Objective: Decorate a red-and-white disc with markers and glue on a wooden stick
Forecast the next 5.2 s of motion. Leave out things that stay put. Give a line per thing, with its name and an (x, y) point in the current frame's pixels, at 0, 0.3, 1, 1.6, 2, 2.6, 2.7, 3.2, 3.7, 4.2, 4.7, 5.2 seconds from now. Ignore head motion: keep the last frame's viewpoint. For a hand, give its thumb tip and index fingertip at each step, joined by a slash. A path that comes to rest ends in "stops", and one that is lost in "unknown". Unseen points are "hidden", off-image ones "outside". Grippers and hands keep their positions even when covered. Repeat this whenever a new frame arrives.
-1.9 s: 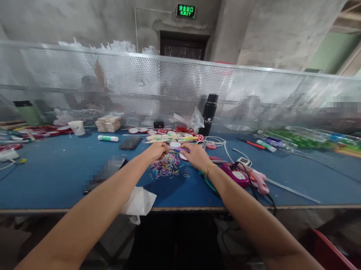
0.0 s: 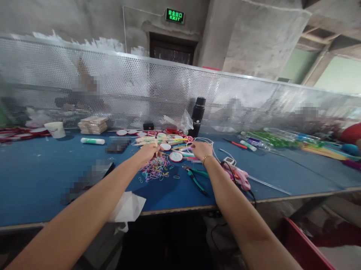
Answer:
white marker with green end: hidden hidden (171, 147) (180, 142) (203, 134) (189, 142) (186, 146) (183, 151) (181, 152) stops
white and green marker cap: hidden hidden hidden (162, 139) (157, 139) (161, 144) (161, 143) (164, 145) stops
right hand: (193, 149)/(191, 148) (189, 153)/(187, 153) (175, 151)/(173, 148) (179, 144)/(178, 142) (199, 129)/(194, 135) (183, 139)/(179, 137) (179, 142)/(176, 141) (175, 147)/(175, 148) (173, 148)/(175, 151) stops

